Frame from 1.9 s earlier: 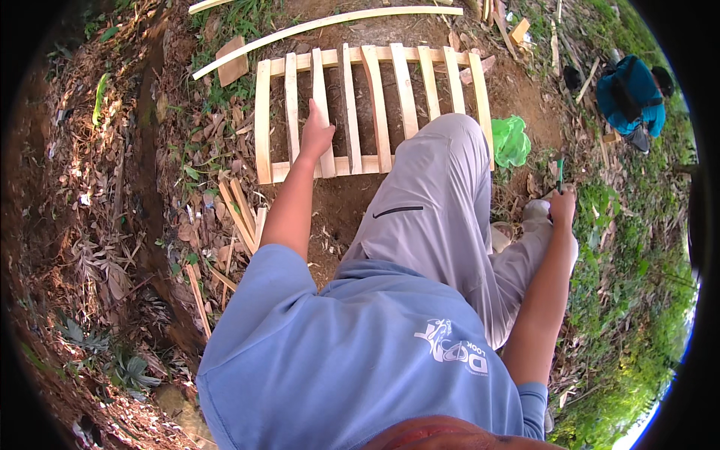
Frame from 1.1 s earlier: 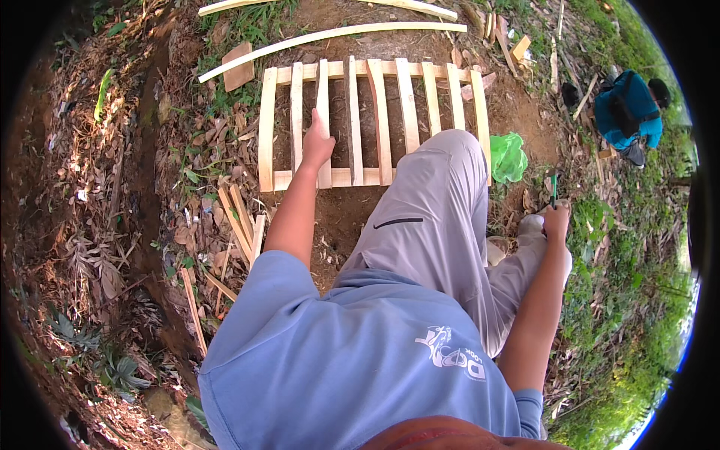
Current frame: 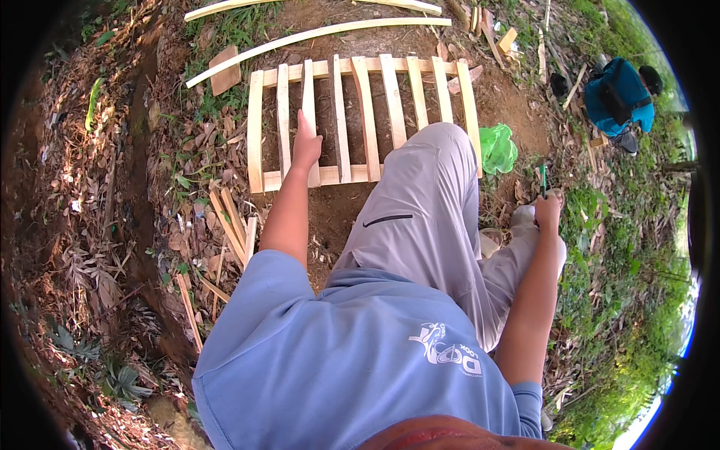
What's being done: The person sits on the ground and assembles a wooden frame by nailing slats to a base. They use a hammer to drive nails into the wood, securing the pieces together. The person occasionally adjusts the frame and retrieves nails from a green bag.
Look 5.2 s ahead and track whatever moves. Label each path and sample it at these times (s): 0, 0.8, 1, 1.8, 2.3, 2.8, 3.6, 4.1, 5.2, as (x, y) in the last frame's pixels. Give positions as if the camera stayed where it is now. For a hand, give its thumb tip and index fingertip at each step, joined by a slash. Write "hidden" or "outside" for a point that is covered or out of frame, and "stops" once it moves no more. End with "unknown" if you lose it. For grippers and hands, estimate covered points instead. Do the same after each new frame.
left hand: (319, 137)/(299, 109) (320, 137)/(298, 108) (323, 138)/(301, 109) (326, 137)/(305, 108) (325, 138)/(304, 108) (325, 137)/(307, 110) (321, 189)/(326, 166) stops

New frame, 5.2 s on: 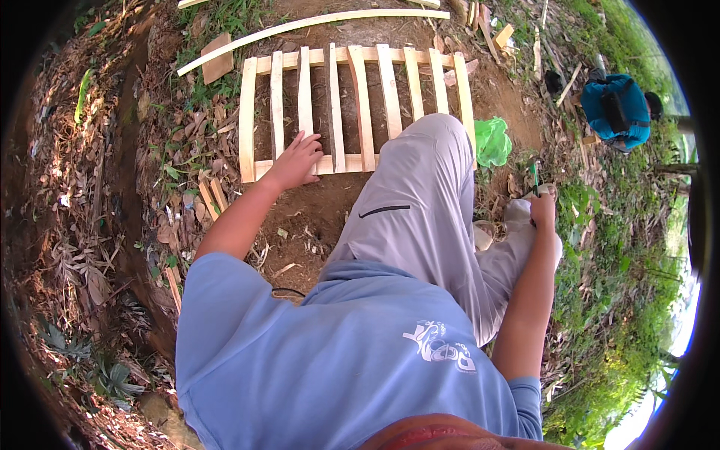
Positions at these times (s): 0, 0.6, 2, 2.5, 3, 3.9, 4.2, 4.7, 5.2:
green-handled claw hammer: (536, 180) (538, 180) (549, 170) (550, 170) (548, 167) (546, 166) (548, 169) (548, 169) (562, 179)
pale wooden slat: (305, 110) (304, 108) (317, 90) stops
small metal nail: hidden hidden hidden hidden hidden hidden hidden (519, 151) (500, 141)
left hand: (317, 178)/(322, 154) (315, 178)/(319, 154) (487, 149)/(484, 148) (470, 137)/(468, 138) (467, 138)/(466, 137) (470, 137)/(467, 137) (470, 133)/(467, 133) (520, 151)/(518, 153) (502, 141)/(501, 142)
right hand: (536, 196)/(538, 200) (535, 194)/(536, 200) (541, 188)/(539, 190) (541, 192)/(540, 193) (539, 190)/(538, 190) (539, 188)/(536, 188) (540, 189)/(538, 190) (538, 181)/(536, 194) (549, 184)/(547, 194)

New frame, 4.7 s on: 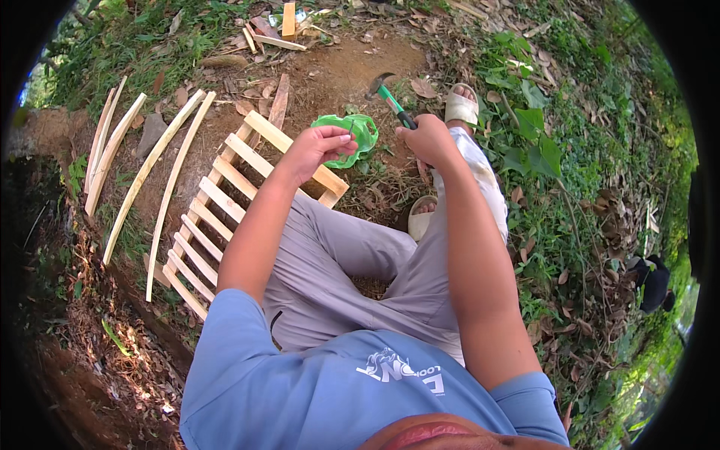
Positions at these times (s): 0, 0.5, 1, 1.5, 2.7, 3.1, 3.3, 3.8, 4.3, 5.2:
green-handled claw hammer: (397, 108) (422, 97) (434, 99) (416, 102) (411, 107) (409, 106) (414, 102) (330, 158) (289, 219) (267, 244)
small metal nail: (350, 136) (341, 137) hidden hidden hidden hidden (353, 124) (296, 221) (285, 264) (300, 293)
left hand: (348, 137)/(353, 138) (340, 136)/(344, 135) (337, 135)/(339, 135) (344, 135)/(344, 137) (342, 144)/(342, 145) (342, 137)/(341, 137) (353, 130)/(353, 131) (286, 221)/(297, 213) (275, 269)/(285, 257) (260, 307)/(258, 307)
right hand: (400, 133)/(414, 144) (415, 119)/(424, 130) (425, 125)/(437, 139) (411, 132)/(429, 140) (407, 135)/(427, 146) (408, 134)/(427, 143) (413, 130)/(430, 140) (331, 216)/(348, 205) (289, 267)/(301, 253) (299, 291)/(301, 275)

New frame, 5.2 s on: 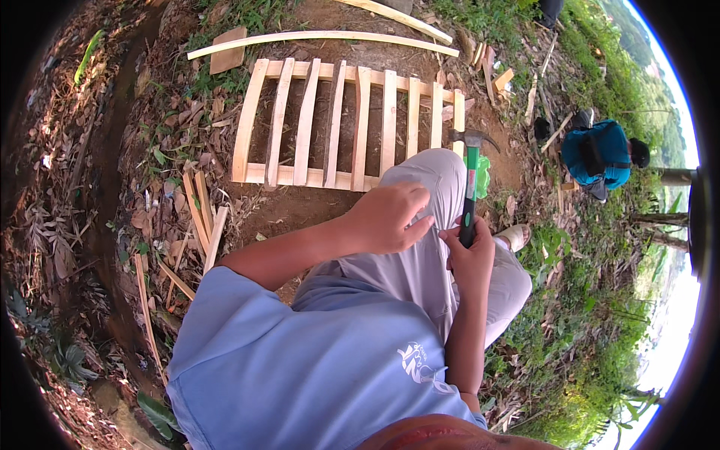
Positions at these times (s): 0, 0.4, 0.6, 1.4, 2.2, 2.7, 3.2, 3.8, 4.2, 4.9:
green-handled claw hammer: (470, 189) (454, 184) (439, 180) (421, 174) (421, 169) (421, 172) (417, 170) (416, 169) (416, 171) (417, 162)
small metal nail: (438, 233) (424, 229) (419, 226) (385, 165) (313, 64) (311, 64) (315, 64) (305, 55) (304, 59) (313, 63)
left hand: (420, 211)/(414, 208) (407, 230)/(411, 225) (406, 231)/(404, 226) (380, 166)/(378, 163) (320, 66)/(317, 66) (314, 66)/(312, 65) (316, 65)/(315, 65) (310, 53)/(307, 54) (306, 57)/(306, 58) (310, 62)/(310, 61)
right hand: (443, 232)/(456, 226) (435, 230)/(447, 220) (425, 230)/(436, 218) (403, 214)/(417, 211) (402, 200)/(415, 206) (401, 204)/(414, 210) (398, 201)/(412, 208) (398, 200)/(411, 207) (397, 202)/(410, 208) (408, 188)/(416, 197)

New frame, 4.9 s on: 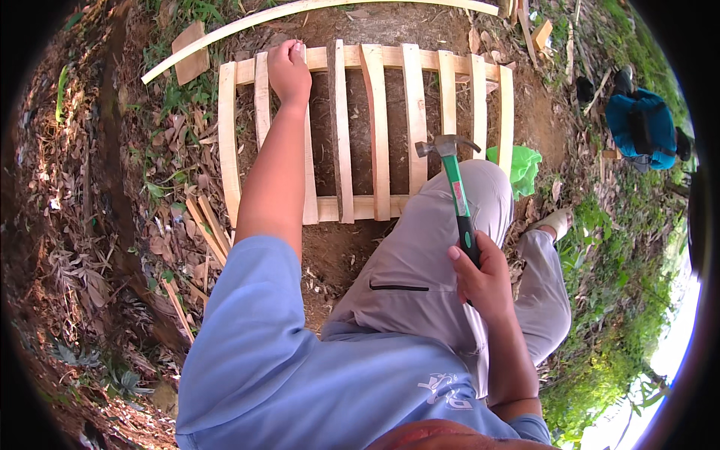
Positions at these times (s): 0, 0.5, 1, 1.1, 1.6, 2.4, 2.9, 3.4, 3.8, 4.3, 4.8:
green-handled claw hammer: (460, 202) (342, 38) (308, 28) (307, 24) (316, 29) (313, 37) (324, 24) (424, 83) (459, 138) (456, 140) (357, 57)
right hand: (448, 247)/(458, 253) (373, 61)/(379, 72) (325, 46)/(340, 46) (325, 45)/(340, 46) (342, 50)/(351, 53) (340, 58)/(345, 53) (330, 56)/(339, 57) (436, 127)/(434, 127) (459, 181)/(450, 172) (458, 181)/(448, 173) (379, 87)/(386, 97)

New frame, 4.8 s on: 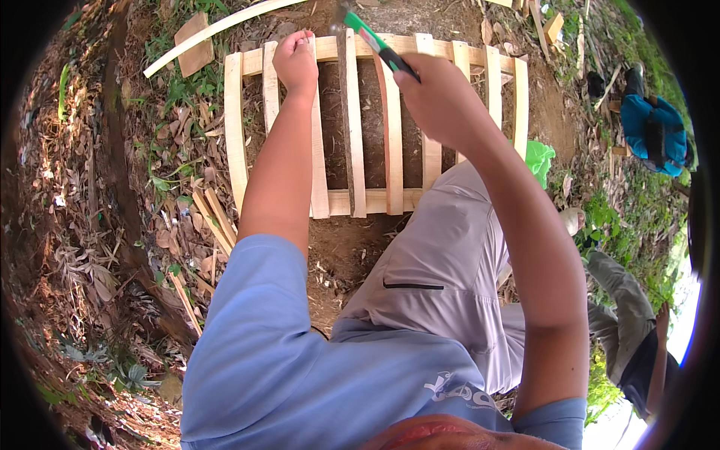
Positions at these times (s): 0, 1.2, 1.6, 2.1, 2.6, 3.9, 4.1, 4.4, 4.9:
green-handled claw hammer: (379, 46) (331, 29) (392, 38) (545, 227) (566, 282) outside outside outside (334, 30)
left hand: (302, 40)/(312, 36) (310, 39)/(318, 34) (307, 46)/(302, 33) (304, 48)/(299, 41) (298, 57)/(293, 40) (315, 69)/(317, 79) stops
right hand: (402, 79)/(408, 89) (348, 51)/(361, 49) (412, 84)/(422, 87) (538, 279)/(543, 254) (547, 316)/(551, 298) (356, 15)/(351, 2) (362, 18)/(350, 3) (362, 12)/outside (368, 39)/(359, 16)

